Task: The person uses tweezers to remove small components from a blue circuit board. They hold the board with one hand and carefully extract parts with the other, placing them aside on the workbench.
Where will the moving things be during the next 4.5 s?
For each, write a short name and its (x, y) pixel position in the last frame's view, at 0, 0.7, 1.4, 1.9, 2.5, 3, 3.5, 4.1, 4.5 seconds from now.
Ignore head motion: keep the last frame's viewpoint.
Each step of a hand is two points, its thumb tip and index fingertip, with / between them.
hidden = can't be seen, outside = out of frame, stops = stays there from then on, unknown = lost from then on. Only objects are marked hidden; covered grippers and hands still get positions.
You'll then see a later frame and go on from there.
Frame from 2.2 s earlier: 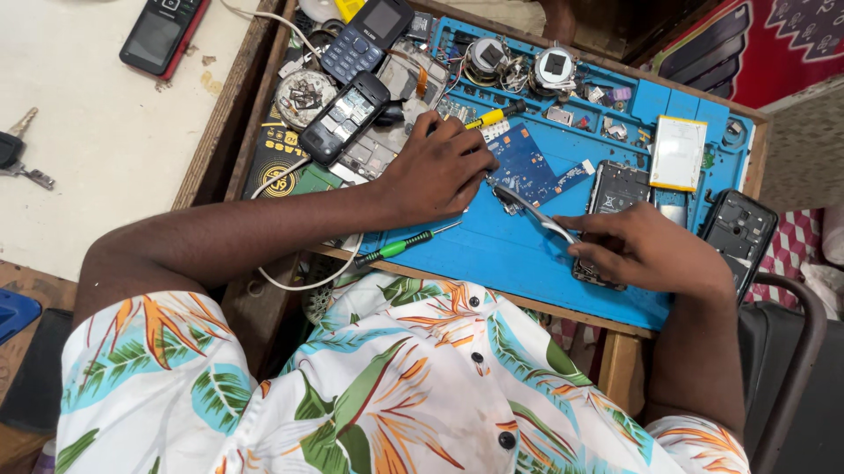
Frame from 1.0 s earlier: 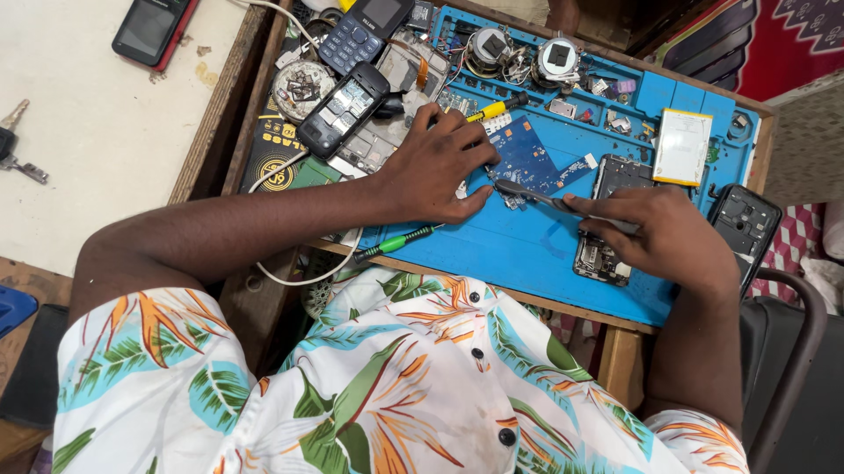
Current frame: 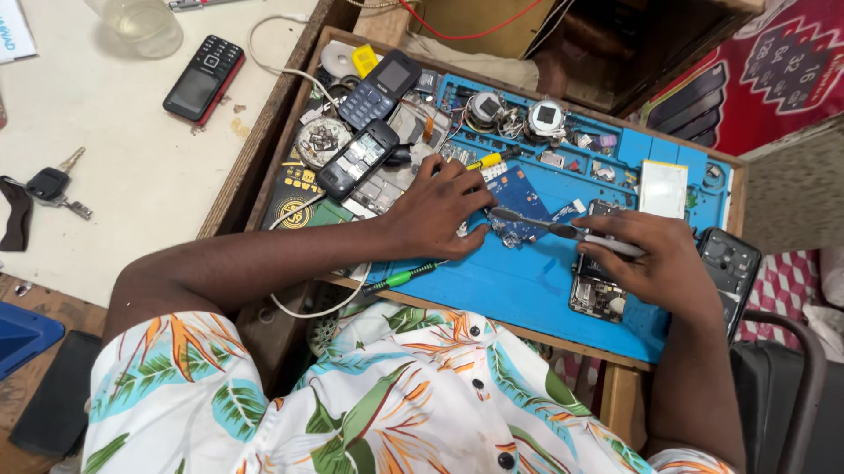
blue circuit board: (520, 204) (517, 208) (523, 205) (523, 228) (529, 213) (507, 181) stops
grey and white toothbrush: (567, 230) (582, 206) (589, 200) (582, 226) (603, 194) (565, 195) stops
left hand: (483, 232)/(486, 204) (486, 235)/(506, 210) (503, 224)/(517, 209) (522, 247)/(523, 223) (510, 232)/(513, 215) (493, 203)/(489, 186) (494, 205)/(499, 182) (492, 204)/(497, 181) (493, 202)/(491, 183)
right hand: (584, 251)/(581, 224) (596, 230)/(603, 207) (589, 227)/(595, 192) (547, 246)/(555, 218) (582, 216)/(584, 189) (569, 228)/(574, 181) stops

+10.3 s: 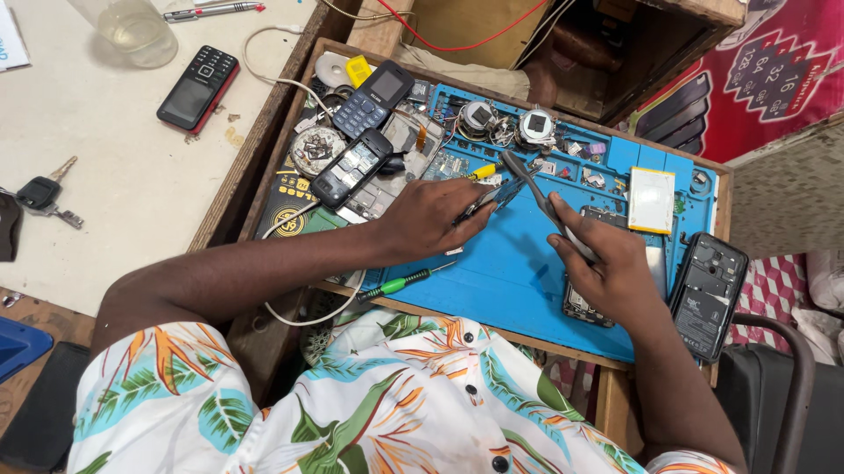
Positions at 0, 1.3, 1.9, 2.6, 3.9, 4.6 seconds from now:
right hand: (553, 243)/(555, 196) (564, 243)/(558, 191) (557, 247)/(560, 193) (569, 241)/(563, 192) (575, 244)/(565, 198) (571, 249)/(560, 204)

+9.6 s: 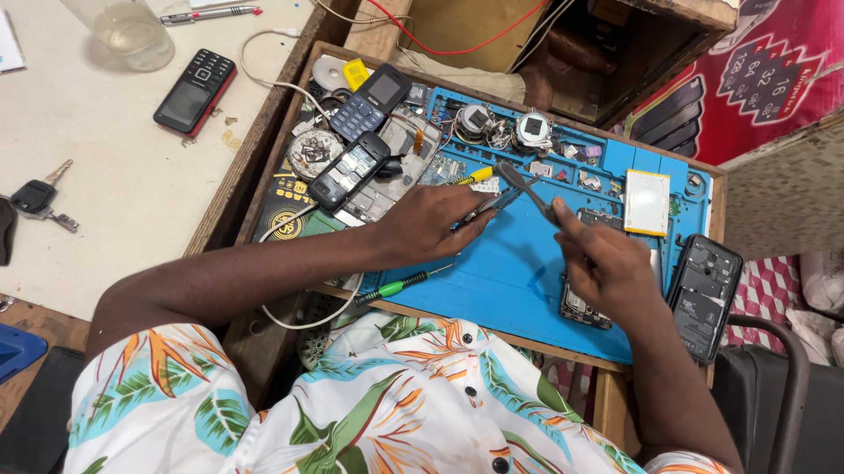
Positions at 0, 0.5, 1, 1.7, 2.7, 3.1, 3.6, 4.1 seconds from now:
blue circuit board: (491, 205) (489, 210) (489, 208) (489, 208) (490, 209) (494, 210) (492, 205) (499, 188)
grey and white toothbrush: (549, 212) (554, 218) (548, 212) (550, 213) (563, 215) (584, 207) (588, 222) (615, 212)
left hand: (486, 223)/(492, 201) (486, 227)/(493, 207) (484, 224)/(491, 202) (487, 224)/(495, 204) (481, 230)/(492, 205) (481, 232)/(495, 207) (479, 224)/(498, 200) (486, 207)/(486, 185)
right hand: (567, 247)/(561, 202) (570, 248)/(557, 208) (567, 245)/(560, 201) (570, 246)/(562, 205) (575, 239)/(570, 203) (592, 229)/(590, 193) (595, 239)/(593, 206) (609, 226)/(625, 199)

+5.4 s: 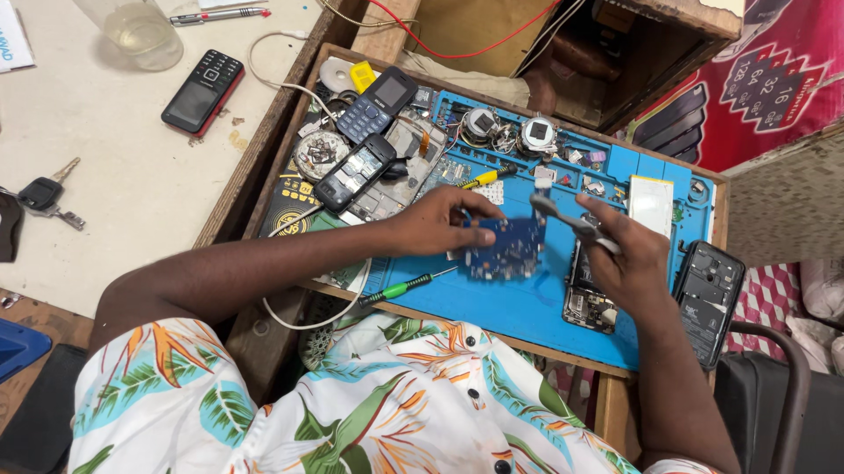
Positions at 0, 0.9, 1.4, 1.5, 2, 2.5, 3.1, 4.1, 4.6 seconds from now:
blue circuit board: (504, 248) (499, 233) (502, 231) (502, 232) (501, 232) (504, 235) (502, 234) (502, 235) (505, 216)
grey and white toothbrush: (582, 229) (542, 232) (562, 206) (567, 202) (578, 190) (580, 190) (557, 198) (559, 214) (573, 211)
left hand: (491, 243)/(502, 223) (479, 232)/(488, 208) (480, 230)/(488, 208) (481, 230)/(490, 208) (480, 229)/(489, 210) (480, 230)/(490, 211) (480, 231)/(491, 211) (481, 231)/(492, 213) (482, 218)/(489, 195)
right hand: (586, 230)/(585, 195) (562, 251)/(547, 217) (578, 227)/(573, 200) (580, 220)/(577, 194) (586, 212)/(581, 183) (588, 210)/(586, 182) (571, 219)/(569, 190) (576, 230)/(567, 204) (589, 226)/(581, 202)

